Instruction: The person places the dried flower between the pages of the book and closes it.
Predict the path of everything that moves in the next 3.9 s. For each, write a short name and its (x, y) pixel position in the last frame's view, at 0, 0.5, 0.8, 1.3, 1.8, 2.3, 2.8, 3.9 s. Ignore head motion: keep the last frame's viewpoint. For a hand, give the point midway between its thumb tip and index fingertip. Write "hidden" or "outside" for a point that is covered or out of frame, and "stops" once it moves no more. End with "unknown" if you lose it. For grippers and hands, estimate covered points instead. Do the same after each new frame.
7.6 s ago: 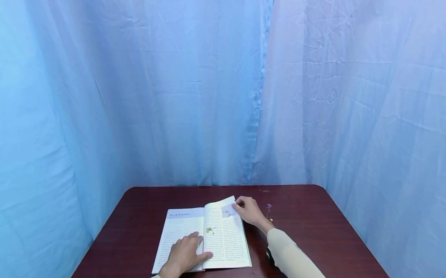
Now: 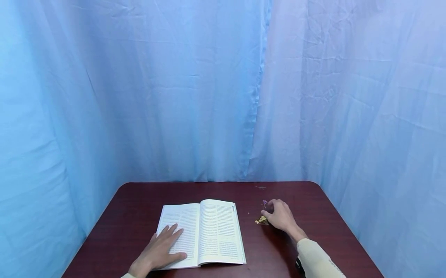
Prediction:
purple dried flower: (265, 204) (265, 204) (261, 202) (259, 203) (256, 206) (255, 207) (255, 206) (222, 214)
right hand: (267, 208) (266, 210) (267, 208) (268, 208) (270, 211) (270, 208) (266, 208) (240, 209)

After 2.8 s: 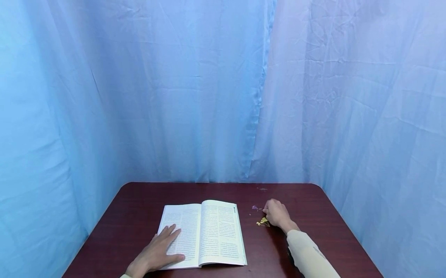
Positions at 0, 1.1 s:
purple dried flower: (256, 208) (223, 215)
right hand: (267, 210) (241, 210)

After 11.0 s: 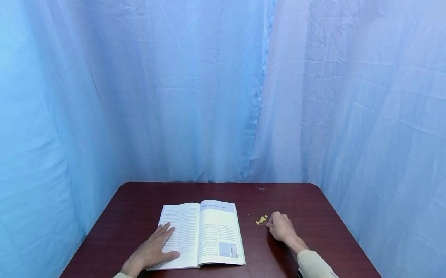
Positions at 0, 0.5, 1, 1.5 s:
yellow dried flower sprig: (262, 220) (262, 220) (261, 219) (256, 214)

